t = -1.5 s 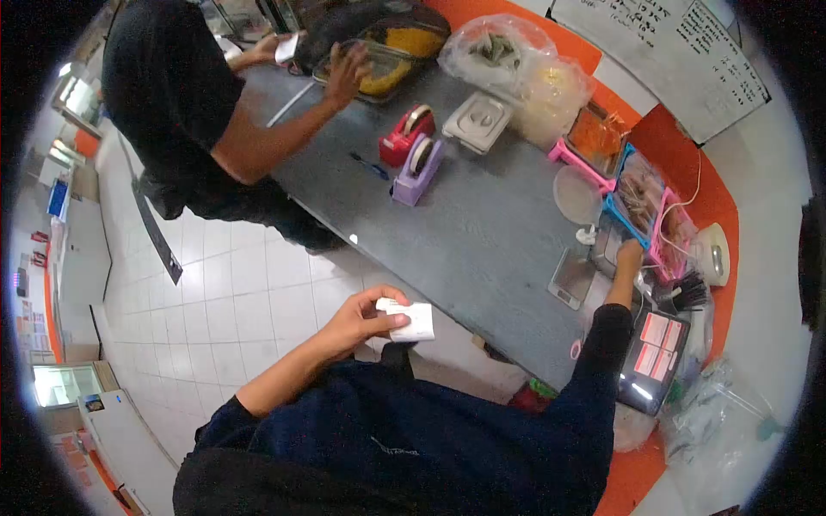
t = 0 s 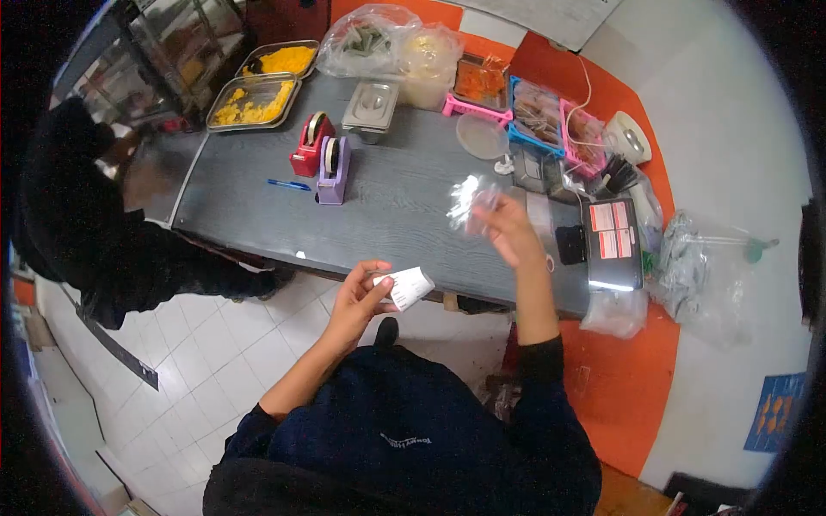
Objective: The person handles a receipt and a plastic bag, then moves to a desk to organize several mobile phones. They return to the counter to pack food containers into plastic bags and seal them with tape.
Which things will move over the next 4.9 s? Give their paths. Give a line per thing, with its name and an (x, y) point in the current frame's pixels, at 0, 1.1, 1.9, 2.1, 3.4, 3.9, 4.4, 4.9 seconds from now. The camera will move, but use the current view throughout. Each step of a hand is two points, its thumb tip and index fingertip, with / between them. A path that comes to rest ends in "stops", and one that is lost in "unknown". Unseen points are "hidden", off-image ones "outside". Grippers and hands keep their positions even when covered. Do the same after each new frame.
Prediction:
white paper receipt: (408, 286) (356, 324) (336, 313) (338, 319) outside outside outside outside
small clear zip bag: (472, 204) (368, 279) (366, 318) (351, 329) outside outside outside outside
left hand: (388, 280)/(391, 274) (359, 286)/(360, 297) (327, 305)/(324, 292) (332, 320)/(332, 303) outside outside outside outside
right hand: (483, 209)/(480, 191) (378, 287)/(375, 285) (354, 311)/(351, 305) (349, 326)/(354, 317) outside outside outside outside

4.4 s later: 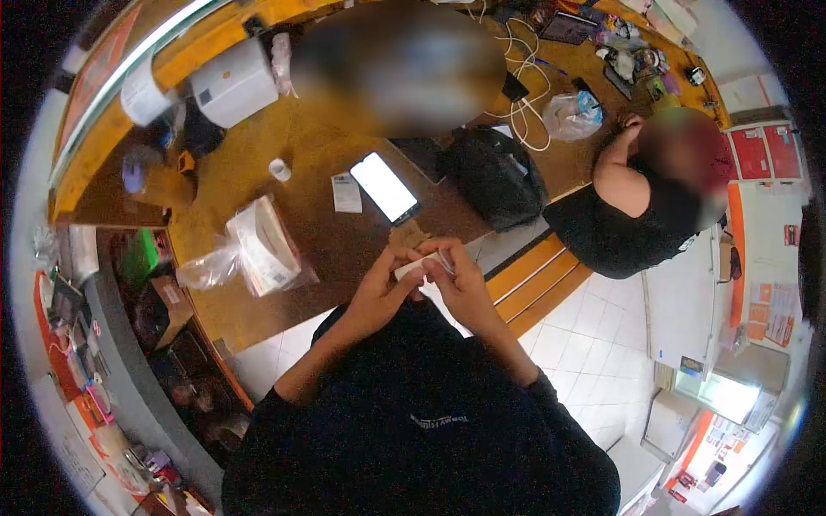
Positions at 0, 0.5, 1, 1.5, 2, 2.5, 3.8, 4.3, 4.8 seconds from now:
white paper receipt: (414, 267) (389, 209) (392, 207) (406, 220) (409, 242) (407, 264) (399, 290) (402, 248) (415, 260)
small clear zip bag: (443, 261) (441, 206) (434, 193) (438, 228) (427, 217) (424, 242) (403, 257) (389, 221) (390, 233)
left hand: (416, 269)/(418, 259) (410, 211)/(413, 212) (420, 202)/(425, 212) (438, 221)/(436, 224) (430, 239)/(420, 238) (432, 266)/(427, 259) (413, 291)/(409, 276) (408, 253)/(395, 241) (411, 264)/(400, 253)
right hand: (429, 264)/(430, 249) (455, 192)/(440, 195) (447, 197)/(446, 193) (442, 218)/(441, 216) (466, 228)/(479, 204) (436, 257)/(434, 255) (418, 296)/(419, 281) (413, 253)/(422, 230) (412, 262)/(412, 251)

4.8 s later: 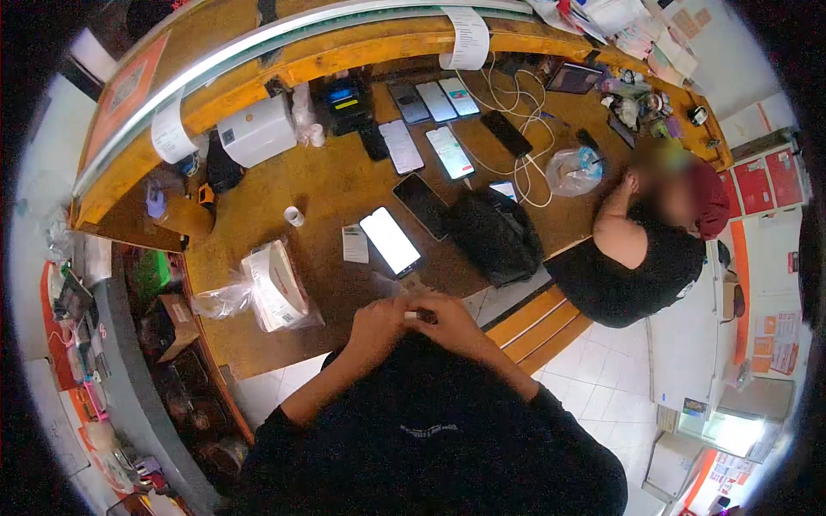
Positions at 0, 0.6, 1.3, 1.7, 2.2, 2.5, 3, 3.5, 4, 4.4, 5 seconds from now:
white paper receipt: (412, 315) (413, 292) (409, 283) (410, 283) (413, 284) (414, 284) (439, 286) (522, 281) (592, 213) (526, 218) (517, 227)
small clear zip bag: (391, 289) (379, 277) (388, 279) (396, 284) (407, 289) (418, 280) (444, 283) (523, 279) (599, 211) (526, 216) (519, 224)
black zippered pouch: (494, 235) (494, 235) (494, 235) (494, 235) (494, 235) (494, 235) (494, 235) (494, 235) (488, 234) (479, 246) (481, 235)
left hand: (409, 318)/(399, 307) (396, 296)/(389, 282) (409, 298)/(401, 285) (413, 312)/(414, 281) (412, 296)/(400, 261) (433, 290)/(414, 252) (452, 289)/(450, 275) (530, 266)/(527, 258) (504, 232)/(501, 228) (475, 255)/(480, 241) (491, 246)/(496, 232)
right hand: (409, 318)/(410, 307) (416, 299)/(419, 299) (413, 291)/(416, 278) (413, 316)/(412, 306) (409, 305)/(404, 283) (434, 282)/(434, 264) (466, 276)/(467, 266) (536, 268)/(537, 262) (618, 208)/(614, 206) (531, 203)/(533, 203) (503, 247)/(495, 241)

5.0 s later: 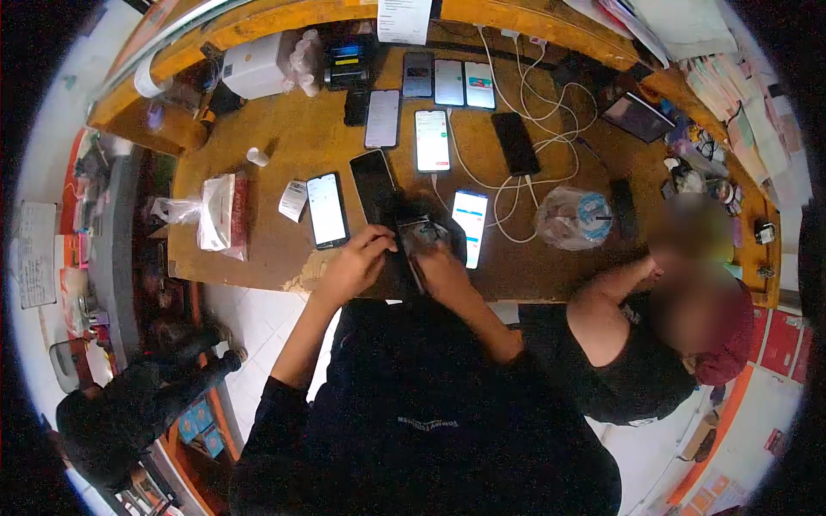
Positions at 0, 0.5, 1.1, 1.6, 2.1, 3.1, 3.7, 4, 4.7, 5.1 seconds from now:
black zippered pouch: (426, 243) (418, 248) (417, 246) (423, 234) (416, 228) (402, 232) (438, 237) (367, 160) hidden hidden
receipt with black header: (293, 199) (293, 199) (293, 199) (293, 199) (293, 199) (293, 199) (286, 200) (300, 199) (217, 294) (220, 289)
curled white receipt: (257, 156) (257, 156) (257, 156) (257, 156) (257, 156) (257, 156) (257, 156) (257, 156) (257, 156) (221, 170)
left hand: (382, 259)/(391, 246) (377, 265)/(385, 249) (413, 316)/(424, 294) (437, 315)/(440, 307) (433, 294)/(439, 288) (376, 176)/(376, 177) (316, 193)/(301, 183) (289, 208)/(276, 188) (195, 288)/(204, 285) (196, 292)/(194, 278)
right hand: (421, 266)/(417, 255) (448, 272)/(449, 272) (429, 316)/(429, 322) (451, 314)/(451, 313) (435, 312)/(448, 302) (401, 262)/(427, 269) (424, 257)/(443, 213) (333, 146)/(334, 148) (216, 130)/(218, 126) (210, 159)/(215, 158)

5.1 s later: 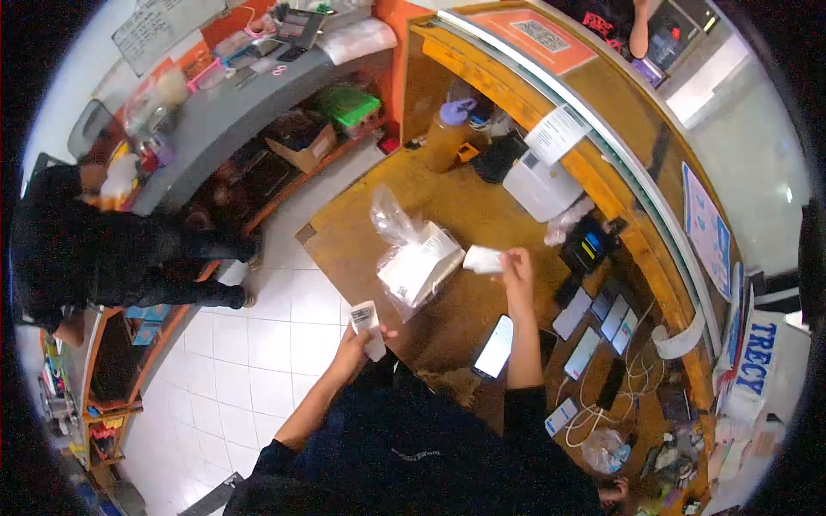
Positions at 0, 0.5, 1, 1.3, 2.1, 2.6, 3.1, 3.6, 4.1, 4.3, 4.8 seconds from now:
receipt with black header: (368, 328) (266, 307) (163, 271) (199, 208) (283, 90) (280, 60) (271, 87) (273, 67) stops
curled white receipt: (484, 259) (286, 294) (186, 254) (230, 195) (274, 101) (274, 67) hidden hidden hidden hidden hidden
left hand: (369, 330)/(371, 310) (260, 296)/(273, 297) (161, 253)/(159, 256) (200, 207)/(199, 200) (274, 75)/(281, 83) (274, 53)/(279, 58) (266, 77)/(258, 74) (269, 67)/(255, 64) (270, 71)/(262, 68) stops
right hand: (500, 255)/(502, 257) (284, 291)/(274, 287) (189, 256)/(184, 235) (239, 175)/(249, 152) (269, 91)/(269, 81) (271, 46)/(277, 37) (282, 64)/(283, 59) (272, 61)/(270, 56) outside outside outside

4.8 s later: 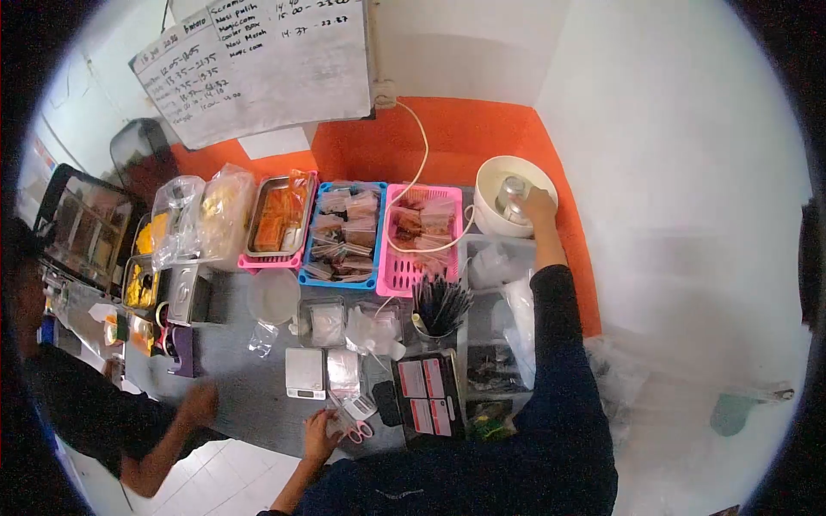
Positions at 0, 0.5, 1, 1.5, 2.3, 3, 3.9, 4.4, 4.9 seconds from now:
right hand: (509, 199)/(531, 196) (507, 204)/(524, 196) (514, 202)/(532, 186) (514, 189)/(525, 176) (499, 209)/(518, 182) (523, 196)/(534, 177) (524, 192)/(522, 184) (541, 194)/(542, 191) (529, 208)/(536, 202)

